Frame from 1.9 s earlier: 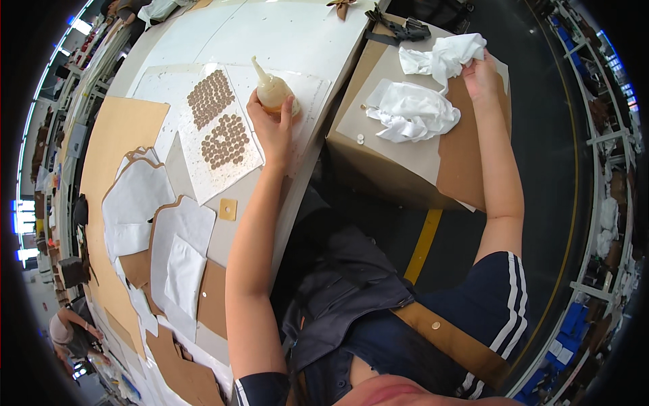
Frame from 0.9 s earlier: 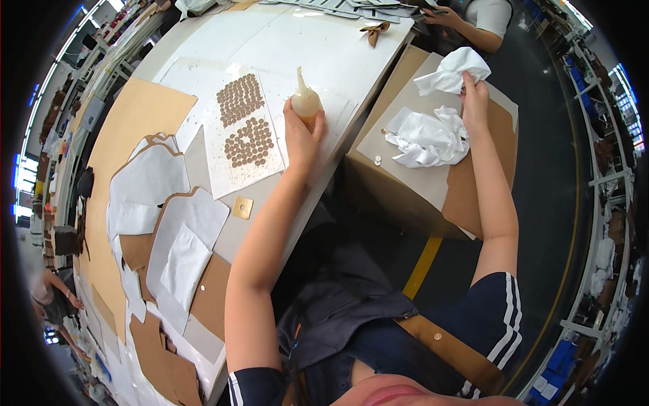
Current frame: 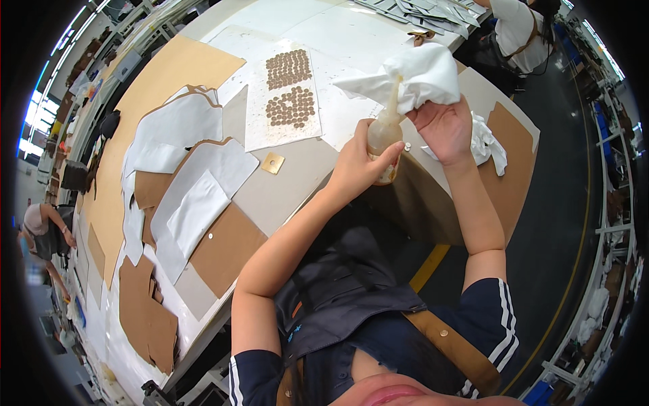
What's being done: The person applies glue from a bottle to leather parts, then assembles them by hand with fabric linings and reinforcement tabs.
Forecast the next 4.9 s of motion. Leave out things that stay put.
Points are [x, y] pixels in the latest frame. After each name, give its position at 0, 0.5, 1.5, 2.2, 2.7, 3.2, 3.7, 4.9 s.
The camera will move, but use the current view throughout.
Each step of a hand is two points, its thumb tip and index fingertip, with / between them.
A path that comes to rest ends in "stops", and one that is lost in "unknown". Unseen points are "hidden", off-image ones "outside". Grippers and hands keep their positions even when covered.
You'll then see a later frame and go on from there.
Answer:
plastic glue squeeze bottle: [384, 140] [381, 165] [382, 223] [383, 204] [376, 191] [366, 215] [356, 222] [303, 219]
white wiping rag: [414, 78] [390, 111] [424, 148] [459, 137] [417, 145] [395, 171] [493, 112] hidden
left hand: [404, 144]/[379, 127] [397, 170]/[373, 146] [387, 209]/[399, 211] [397, 207]/[383, 189] [389, 204]/[367, 174] [380, 228]/[362, 199] [368, 232]/[352, 207] [329, 220]/[293, 207]
right hand: [447, 83]/[419, 70] [404, 109]/[397, 98] [432, 146]/[422, 141] [473, 139]/[468, 128] [431, 149]/[417, 133] [400, 169]/[392, 160] [480, 141]/[479, 120] [309, 188]/[308, 187]

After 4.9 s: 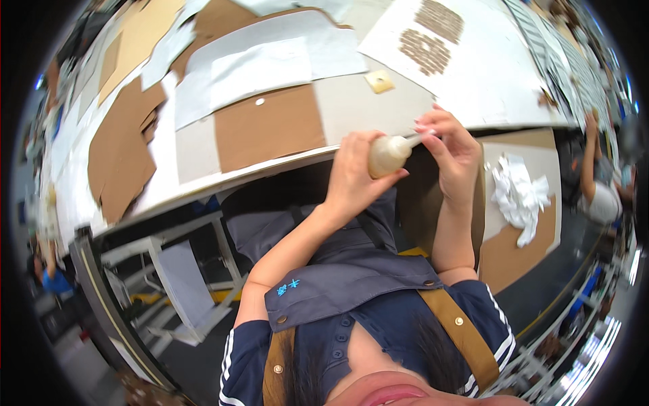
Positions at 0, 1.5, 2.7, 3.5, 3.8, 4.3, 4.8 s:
plastic glue squeeze bottle: [388, 154] [480, 117] [369, 31] [301, 40] [265, 48] stops
left hand: [401, 172]/[383, 135] [244, 24]/[240, 19] [231, 56]/[233, 37] [235, 49]/[237, 37] stops
right hand: [426, 136]/[425, 134] [502, 152]/[480, 119] [387, 15]/[393, 5] [310, 15]/[310, 10] [268, 30]/[278, 15] [267, 31]/[277, 17] [267, 35]/[272, 18]

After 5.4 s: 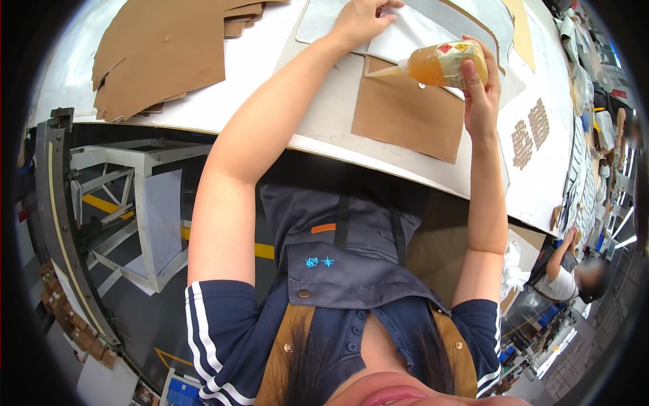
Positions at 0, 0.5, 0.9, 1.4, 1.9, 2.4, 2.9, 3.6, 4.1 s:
plastic glue squeeze bottle: [444, 65] [432, 107] [529, 116] [521, 115] [515, 119] [510, 159] [501, 196] [502, 209] [501, 209]
left hand: [394, 17]/[398, 5] [395, 16]/[403, 5] [391, 17]/[400, 12] [387, 15]/[395, 9] [386, 15]/[395, 8] [387, 13]/[400, 6] [379, 10]/[390, 3] stops
right hand: [470, 61]/[466, 40] [460, 103]/[455, 73] [563, 136]/[544, 109] [540, 122]/[539, 105] [534, 123]/[533, 106] [534, 162]/[528, 140] [519, 212]/[514, 191] [518, 229]/[512, 208] [516, 228]/[509, 206]

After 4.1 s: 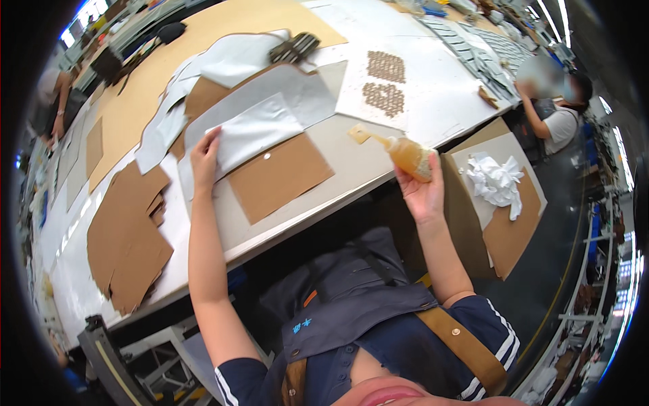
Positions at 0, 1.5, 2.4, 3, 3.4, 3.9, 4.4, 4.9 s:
plastic glue squeeze bottle: [410, 157] [436, 142] [458, 173] [469, 174] [468, 175] [456, 145] [438, 134] [456, 163]
dark plaid fabric bundle: [295, 48] [305, 38] [430, 85] [449, 40] [449, 53] stops
left hand: [216, 139]/[218, 128] [295, 43]/[285, 39] [435, 78]/[430, 82] [451, 47]/[437, 52] [441, 69]/[433, 69] [367, 85]/[363, 85] [338, 123]/[335, 112] [265, 136]/[278, 126]
right hand: [435, 153]/[414, 148] [454, 146]/[438, 132] [470, 179]/[452, 160] [481, 183]/[465, 163] [480, 183]/[463, 164] [476, 153]/[454, 137] [463, 141]/[439, 130] [483, 174]/[460, 160]

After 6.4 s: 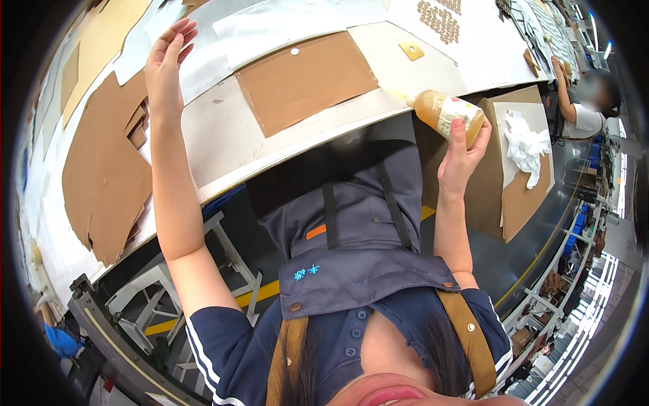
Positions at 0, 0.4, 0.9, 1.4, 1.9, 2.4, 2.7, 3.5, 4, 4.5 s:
plastic glue squeeze bottle: [445, 115] [444, 118] [425, 122] [388, 138] [367, 126] [493, 67] [490, 61] [497, 63] stops
left hand: [179, 34]/[189, 21] [179, 36]/[187, 22] [179, 37]/[189, 24] [181, 34]/[190, 23] [181, 38]/[189, 26] [202, 46]/[196, 35] [202, 37]/[204, 32] [223, 7]/[227, 6] [206, 11]/[215, 14] [202, 11]/[212, 10]
right hand: [457, 118]/[472, 109] [456, 120]/[471, 111] [435, 127]/[455, 114] [393, 149]/[424, 121] [403, 131]/[396, 99] [509, 76]/[489, 57] [495, 67]/[489, 50] outside outside outside

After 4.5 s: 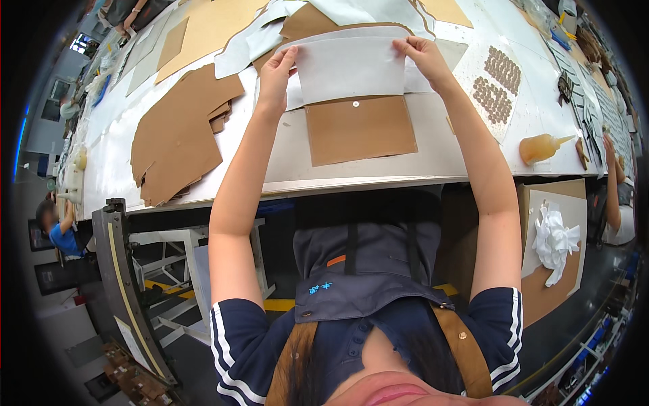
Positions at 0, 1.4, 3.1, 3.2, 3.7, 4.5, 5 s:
white rectangular fabric lining: [352, 69] [359, 131] [351, 131] [357, 127] stops
left hand: [293, 48]/[302, 49] [315, 168]/[316, 156] [411, 142]/[396, 102] [412, 120]/[396, 97] [430, 142]/[406, 97] [347, 128]/[322, 94] [348, 176]/[314, 136]
right hand: [393, 42]/[390, 50] [426, 151]/[414, 141] [432, 156]/[435, 146] [433, 155]/[437, 147] [440, 153]/[441, 147] [477, 188]/[460, 181] [465, 193]/[450, 188]

